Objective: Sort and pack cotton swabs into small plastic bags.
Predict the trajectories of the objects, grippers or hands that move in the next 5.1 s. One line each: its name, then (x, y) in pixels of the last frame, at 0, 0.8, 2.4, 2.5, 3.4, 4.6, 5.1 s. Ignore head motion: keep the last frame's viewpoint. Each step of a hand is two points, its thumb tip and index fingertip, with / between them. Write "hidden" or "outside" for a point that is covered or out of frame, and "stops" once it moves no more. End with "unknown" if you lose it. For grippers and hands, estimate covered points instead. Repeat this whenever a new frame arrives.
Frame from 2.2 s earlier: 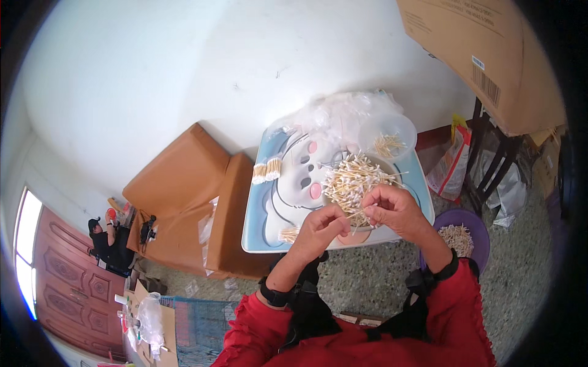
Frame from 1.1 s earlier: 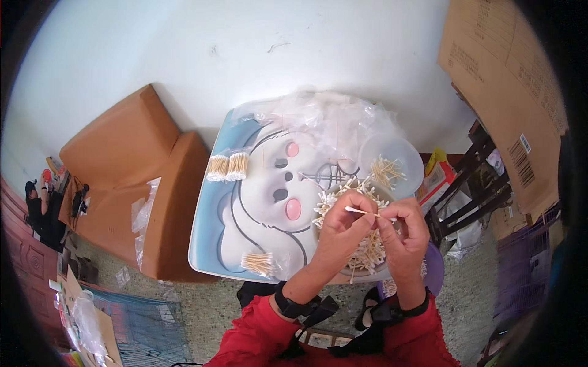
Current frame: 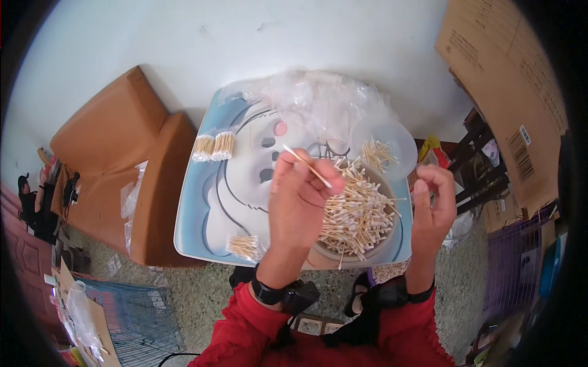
bunch of cotton swabs: (307, 166) (297, 177) (341, 191) (341, 191) (365, 207) (323, 183) (322, 183)
left hand: (304, 164)/(313, 162) (302, 164)/(311, 161) (368, 189)/(366, 186) (368, 189)/(367, 187) (385, 200)/(391, 204) (329, 165)/(338, 166) (330, 166)/(338, 166)
right hand: (415, 186)/(419, 177) (398, 199)/(400, 198) (387, 197)/(393, 193) (387, 197)/(394, 193) (390, 193)/(389, 187) (391, 213)/(398, 203) (388, 207)/(390, 200)

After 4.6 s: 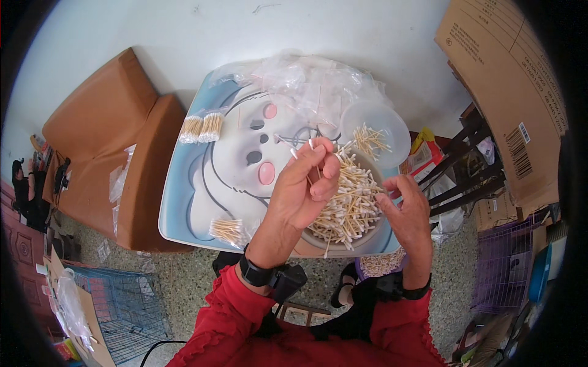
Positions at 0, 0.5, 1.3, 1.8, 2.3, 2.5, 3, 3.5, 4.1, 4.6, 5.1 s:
bunch of cotton swabs: (310, 164) (309, 164) (345, 178) (344, 179) (352, 185) (352, 185) (349, 183) (345, 180) (342, 176) (354, 187) (306, 152)
wooden cotton swab: hidden hidden (374, 186) (382, 184) (386, 180) (381, 187) (385, 182) (379, 187) (376, 186) (376, 187) hidden
left hand: (317, 146)/(327, 147) (318, 146)/(327, 147) (359, 168)/(368, 185) (370, 186)/(365, 186) (374, 188)/(374, 191) (369, 179)/(377, 186) (371, 183)/(372, 191) (367, 177)/(368, 184) (348, 158)/(367, 181) (368, 178)/(380, 192) (308, 138)/(319, 147)
right hand: (382, 201)/(389, 190) (378, 194)/(381, 187) (388, 189)/(388, 181) (385, 188)/(389, 180) (389, 181)/(396, 161) (390, 180)/(397, 158) (386, 181)/(396, 157) (388, 184)/(398, 160) (391, 180)/(392, 164) (384, 181)/(385, 172) (360, 223)/(357, 214)

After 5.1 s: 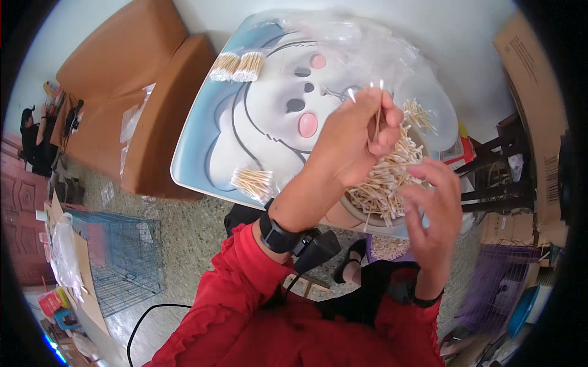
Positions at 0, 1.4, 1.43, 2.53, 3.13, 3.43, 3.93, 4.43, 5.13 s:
bunch of cotton swabs: (371, 107) (412, 160) (412, 160) (411, 161) (413, 162) (417, 168) (414, 168) (368, 112) (362, 104)
wooden cotton swab: hidden (447, 169) (446, 170) (443, 163) (435, 172) (436, 165) hidden hidden hidden
left hand: (375, 93)/(387, 105) (431, 160)/(431, 177) (431, 163)/(431, 178) (433, 176)/(426, 175) (430, 163)/(434, 180) (433, 166)/(431, 185) (433, 168)/(435, 179) (375, 91)/(392, 102) (382, 96)/(391, 101)
right hand: (412, 200)/(414, 189) (462, 163)/(464, 149) (460, 163)/(463, 149) (452, 161)/(454, 142) (452, 161)/(450, 144) (447, 162)/(445, 150) (439, 166)/(435, 157) (444, 173)/(447, 159) (442, 179)/(445, 174)

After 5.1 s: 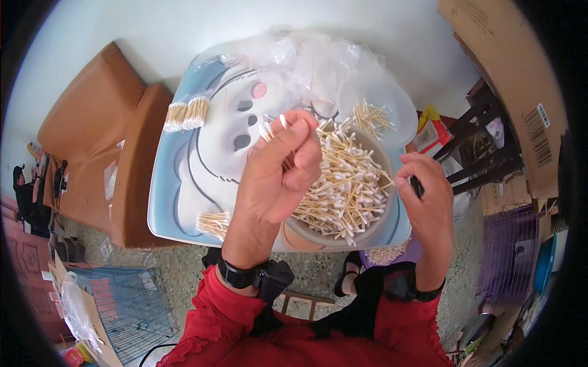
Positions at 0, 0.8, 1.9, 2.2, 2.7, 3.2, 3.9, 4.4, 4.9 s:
bunch of cotton swabs: (277, 138) (336, 170) (333, 177) (332, 178) (356, 184) (293, 142) (223, 134) (255, 135) (330, 162)
wooden cotton swab: (388, 185) (387, 173) (378, 175) (379, 174) (388, 177) hidden hidden hidden hidden
wooden cotton swab: hidden hidden hidden hidden hidden hidden hidden (346, 171) (372, 171)
left hand: (298, 122)/(309, 123) (372, 170)/(371, 170) (371, 175)/(367, 167) (370, 176)/(365, 165) (383, 185)/(385, 181) (305, 120)/(327, 139) (227, 108)/(241, 107) (277, 119)/(287, 123) (356, 158)/(362, 171)
right hand: (403, 182)/(406, 176) (407, 180)/(411, 172) (384, 183)/(390, 175) (387, 180)/(393, 172) (396, 174)/(403, 160) (384, 169)/(386, 151) (314, 205)/(310, 196) (363, 178)/(367, 174) (376, 180)/(383, 175)

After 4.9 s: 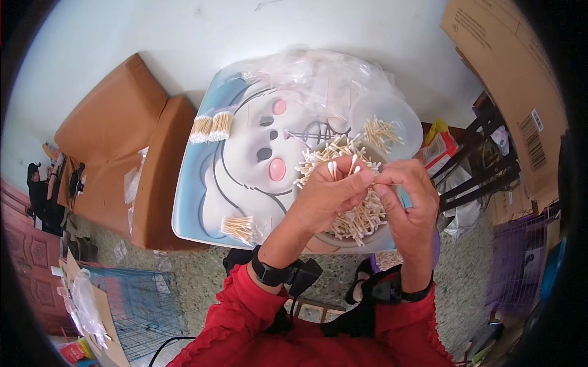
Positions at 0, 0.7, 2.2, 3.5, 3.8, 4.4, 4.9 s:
bunch of cotton swabs: (342, 171) (324, 164) (336, 175) (359, 184) (361, 186) (298, 154) (292, 149)
left hand: (364, 167)/(369, 178) (349, 160)/(355, 167) (364, 176)/(361, 168) (376, 183)/(387, 189) (378, 186)/(388, 187) (303, 134)/(323, 134) (303, 133)/(317, 130)
right hand: (381, 186)/(386, 181) (382, 182)/(390, 177) (384, 179)/(388, 171) (383, 174)/(383, 168) (381, 177)/(380, 170) (388, 178)/(388, 167) (358, 189)/(362, 177)

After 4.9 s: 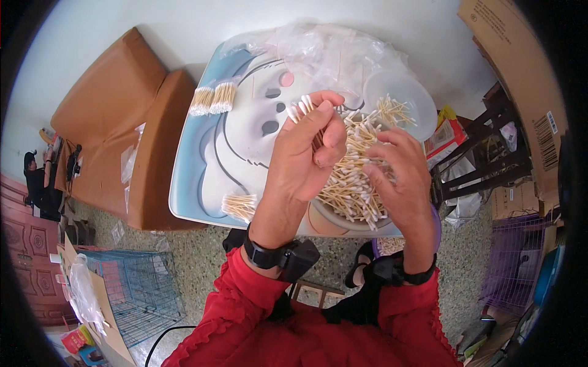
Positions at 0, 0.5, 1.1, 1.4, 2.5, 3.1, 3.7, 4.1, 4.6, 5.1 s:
bunch of cotton swabs: (308, 119) (300, 119) (342, 133) (343, 135) (342, 136) (343, 136) (355, 143) (372, 153) (373, 153) (310, 119)
wooden cotton swab: hidden (380, 148) (399, 143) (386, 141) (386, 144) (384, 143) (399, 146) (407, 149) (402, 149) hidden
left hand: (321, 102)/(336, 100) (320, 103)/(330, 98) (375, 133)/(377, 136) (373, 135)/(370, 135) (378, 138)/(375, 132) (376, 137)/(374, 132) (383, 149)/(382, 145) (396, 159)/(392, 154) (395, 154)/(403, 158) (326, 102)/(343, 115)
right hand: (374, 169)/(378, 155) (405, 153)/(407, 148) (418, 151)/(420, 145) (405, 150)/(408, 143) (394, 159)/(399, 152) (388, 159)/(395, 152) (410, 150)/(420, 136) (414, 147)/(424, 132) (409, 147)/(410, 140) (387, 159)/(389, 141)

